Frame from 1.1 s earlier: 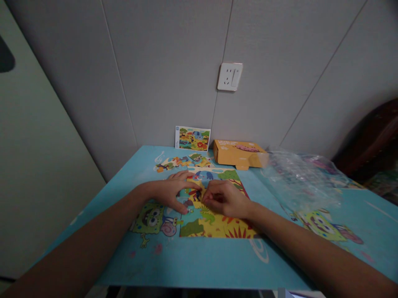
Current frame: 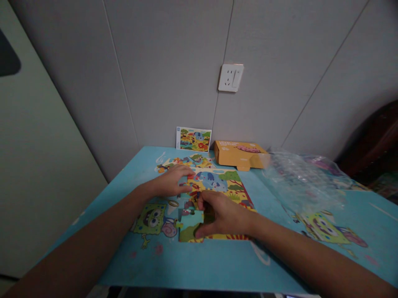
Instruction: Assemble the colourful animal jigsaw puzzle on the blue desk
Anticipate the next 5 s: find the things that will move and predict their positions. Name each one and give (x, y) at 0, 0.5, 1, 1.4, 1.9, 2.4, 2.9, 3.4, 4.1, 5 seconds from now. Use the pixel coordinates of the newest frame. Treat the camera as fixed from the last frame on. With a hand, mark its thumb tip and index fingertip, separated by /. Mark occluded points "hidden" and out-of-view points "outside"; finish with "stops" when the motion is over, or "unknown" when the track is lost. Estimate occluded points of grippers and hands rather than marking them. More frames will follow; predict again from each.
green and teal puzzle piece: (190, 228) (214, 179) (213, 186) hidden hidden hidden hidden hidden (214, 182) hidden
teal puzzle piece with crocodile and red leaves: hidden (185, 188) (187, 184) (193, 206) (192, 215) (194, 220) (175, 200) (170, 198) (178, 195) (188, 217)
left hand: (192, 191)/(195, 176) (191, 204)/(190, 186) (189, 190)/(192, 185) (197, 207)/(202, 188) (199, 203)/(199, 204) (203, 209)/(202, 209) (181, 191)/(181, 191) (177, 188)/(175, 191) (181, 184)/(183, 185) (194, 205)/(193, 205)
right hand: (198, 241)/(203, 213) (222, 178)/(223, 174) (214, 185)/(213, 183) (203, 200)/(206, 204) (206, 202)/(210, 205) (209, 196)/(215, 202) (210, 195)/(213, 200) (209, 195)/(211, 200) (222, 181)/(222, 182) (240, 259)/(202, 194)

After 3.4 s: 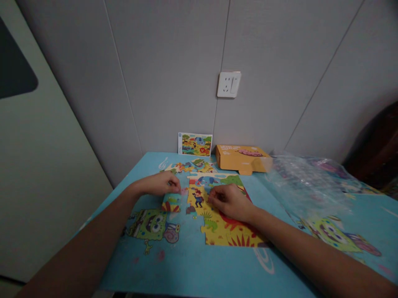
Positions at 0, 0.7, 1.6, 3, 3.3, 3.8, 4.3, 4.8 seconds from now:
teal puzzle piece with crocodile and red leaves: (172, 203) (180, 200) (190, 222) (196, 233) (195, 233) (192, 233) (194, 180) (213, 181)
left hand: (179, 193)/(177, 196) (183, 189)/(185, 190) (196, 210)/(195, 210) (201, 221)/(199, 212) (198, 219)/(198, 206) (195, 235)/(191, 214) (197, 185)/(193, 181) (201, 183)/(200, 175)
right hand: (211, 200)/(213, 205) (224, 186)/(224, 186) (242, 267)/(203, 199) (221, 253)/(199, 196) (221, 253)/(199, 196) (212, 205)/(205, 190) (212, 194)/(213, 186) (215, 187)/(218, 188)

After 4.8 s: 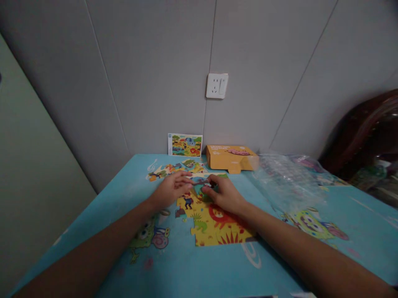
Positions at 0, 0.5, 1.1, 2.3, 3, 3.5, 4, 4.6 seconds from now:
cream-edged puzzle piece with green foliage: hidden (160, 168) (198, 185) (213, 179) (199, 183) (206, 187) stops
orange patterned puzzle piece: (156, 175) (156, 175) (156, 175) (151, 165) (159, 168) (165, 170) hidden hidden
left hand: (189, 184)/(188, 175) (163, 174)/(155, 171) (193, 187)/(193, 185) (156, 163)/(154, 160) (181, 176)/(184, 176) (172, 172)/(172, 168) (181, 170)/(175, 159) (199, 168)/(193, 161)
right hand: (203, 187)/(206, 187) (204, 183)/(206, 182) (201, 187)/(199, 183) (209, 177)/(208, 177) (208, 177)/(209, 184) (209, 179)/(212, 175) stops

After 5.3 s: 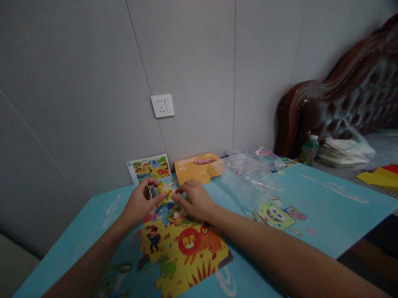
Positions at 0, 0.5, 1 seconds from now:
green and yellow puzzle piece: (165, 193) (163, 193) (156, 212)
left hand: (165, 193)/(158, 186) (161, 207)/(156, 198) (159, 218)/(159, 197)
right hand: (174, 197)/(179, 196) (175, 193)/(181, 203) (165, 211)/(178, 223)

